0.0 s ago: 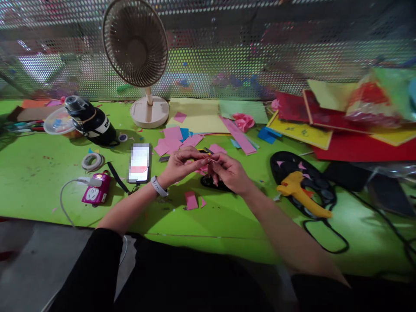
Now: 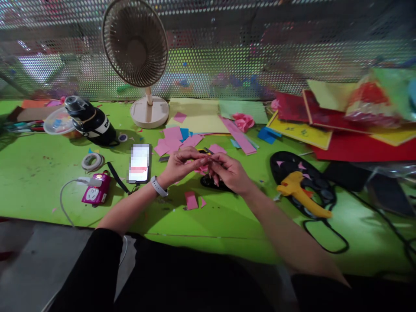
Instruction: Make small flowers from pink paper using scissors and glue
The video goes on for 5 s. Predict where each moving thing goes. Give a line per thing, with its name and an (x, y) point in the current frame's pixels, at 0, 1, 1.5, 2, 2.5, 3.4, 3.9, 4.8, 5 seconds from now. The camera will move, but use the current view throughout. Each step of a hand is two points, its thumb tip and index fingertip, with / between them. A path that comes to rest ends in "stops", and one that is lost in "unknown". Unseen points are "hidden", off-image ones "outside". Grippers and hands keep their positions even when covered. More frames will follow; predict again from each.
pink paper flower: (203, 170) (203, 170) (203, 170) (203, 170) (203, 170) (203, 170) (203, 170) (197, 165) (193, 162)
small rolled pink paper piece: (209, 159) (210, 160) (209, 160) (208, 160) (203, 151) (193, 153) (186, 170) hidden hidden
left hand: (207, 163)/(207, 160) (208, 163)/(205, 162) (208, 164)/(206, 161) (208, 164)/(202, 163) (201, 151)/(191, 154) (196, 152)/(189, 155) (186, 170)/(183, 170) (182, 174)/(181, 170) (182, 173)/(181, 159)
right hand: (208, 163)/(206, 165) (207, 165)/(206, 166) (208, 164)/(207, 166) (207, 164)/(205, 169) (206, 164)/(203, 165) (244, 149)/(244, 148) (240, 149)/(243, 150) (207, 163)/(207, 164) (204, 164)/(206, 163)

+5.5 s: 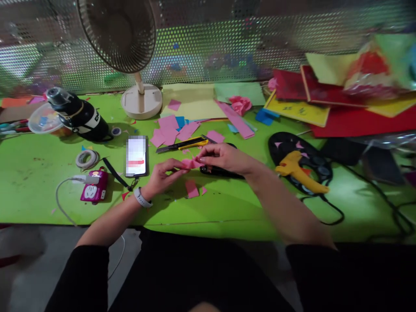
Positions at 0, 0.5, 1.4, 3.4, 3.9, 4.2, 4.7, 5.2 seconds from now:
yellow hot glue gun: (297, 171) (298, 169) (248, 152) hidden hidden hidden (299, 148) (305, 169)
pink paper flower: (192, 163) (196, 152) (164, 163) (162, 160) (163, 160) (163, 159) (173, 159) (172, 152)
left hand: (186, 173)/(187, 169) (184, 163)/(181, 164) (182, 167)/(174, 167) (182, 167)/(175, 168) (182, 167)/(175, 168) (181, 165)/(176, 167) (181, 163)/(174, 166) (174, 154)/(168, 157)
right hand: (198, 161)/(199, 161) (301, 181)/(308, 171) (228, 168)/(227, 162) unknown

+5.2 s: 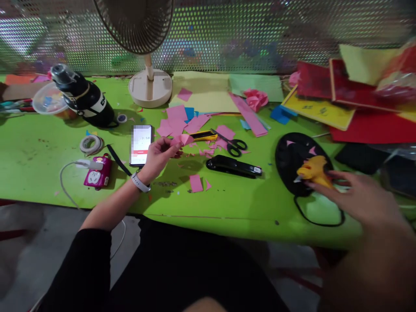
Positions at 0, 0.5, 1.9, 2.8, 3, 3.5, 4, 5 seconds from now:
pink paper flower: (184, 140) (177, 139) (191, 152) (192, 153) (192, 153) (193, 151) (189, 148) (187, 149)
left hand: (181, 145)/(174, 148) (179, 142)/(174, 146) (188, 162)/(189, 158) (189, 164)/(189, 161) (189, 164)/(190, 161) (188, 162)/(188, 159) (187, 159)/(186, 157) (186, 159)/(186, 156)
right hand: (307, 180)/(325, 180) (200, 155)/(201, 155) (201, 156)/(198, 159) (202, 156)/(199, 159) (202, 157)/(200, 160) (204, 148)/(204, 150) (198, 148)/(193, 148) (195, 147)/(196, 152)

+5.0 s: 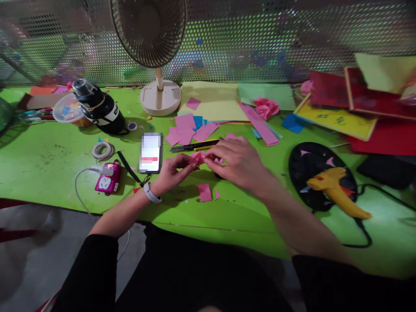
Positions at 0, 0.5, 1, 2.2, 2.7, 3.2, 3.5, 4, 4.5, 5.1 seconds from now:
pink paper flower: (199, 159) (198, 159) (199, 159) (203, 156) (250, 124) (252, 112) (252, 106) stops
pink paper square: (185, 123) (185, 123) (185, 123) (185, 123) (185, 123) (185, 123) (185, 123) (185, 123) (183, 126) (193, 165)
left hand: (197, 168)/(196, 165) (197, 169)/(196, 165) (195, 168)/(196, 164) (189, 164)/(196, 159) (190, 164)/(198, 157) (191, 167)/(199, 161) (194, 168)/(200, 164) (194, 170)/(200, 167) (190, 171)/(199, 168) unknown
right hand: (206, 156)/(206, 160) (206, 157)/(205, 159) (205, 157)/(202, 150) (212, 155)/(203, 139) (256, 127)/(255, 120) unknown

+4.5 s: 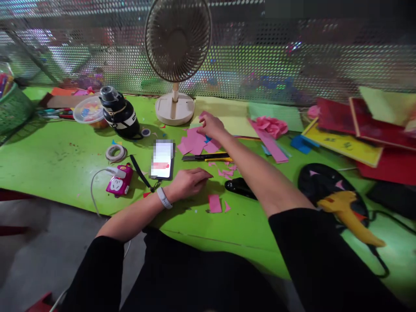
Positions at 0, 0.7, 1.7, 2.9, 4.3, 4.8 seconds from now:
pink paper square: (196, 135) (213, 173) (222, 175) (219, 175) (224, 174) (223, 178)
right hand: (198, 132)/(199, 123) (219, 162)/(217, 162) (222, 179)/(223, 179) (223, 177)/(227, 176) (228, 188)/(231, 189) (223, 186)/(231, 192)

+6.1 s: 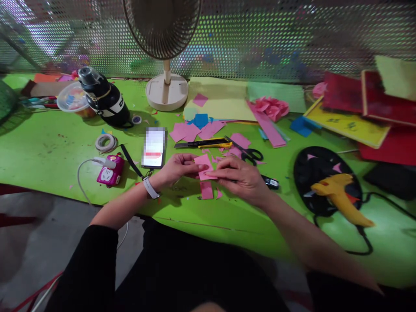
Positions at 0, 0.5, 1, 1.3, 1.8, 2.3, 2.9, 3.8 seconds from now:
pink paper square: (205, 167) (207, 167) (207, 168) (207, 168) (208, 169) (209, 167) (209, 174) (205, 155)
left hand: (207, 169)/(203, 165) (208, 174)/(212, 168) (211, 173)/(215, 168) (210, 173)/(215, 169) (209, 173)/(216, 170) (207, 172)/(213, 156) (216, 181)/(212, 186) (206, 158)/(203, 164)
right hand: (212, 178)/(204, 176) (211, 167)/(214, 170) (210, 168)/(214, 172) (211, 169)/(214, 171) (211, 169)/(214, 171) (213, 166)/(219, 164) (211, 170)/(216, 175) (238, 156)/(240, 159)

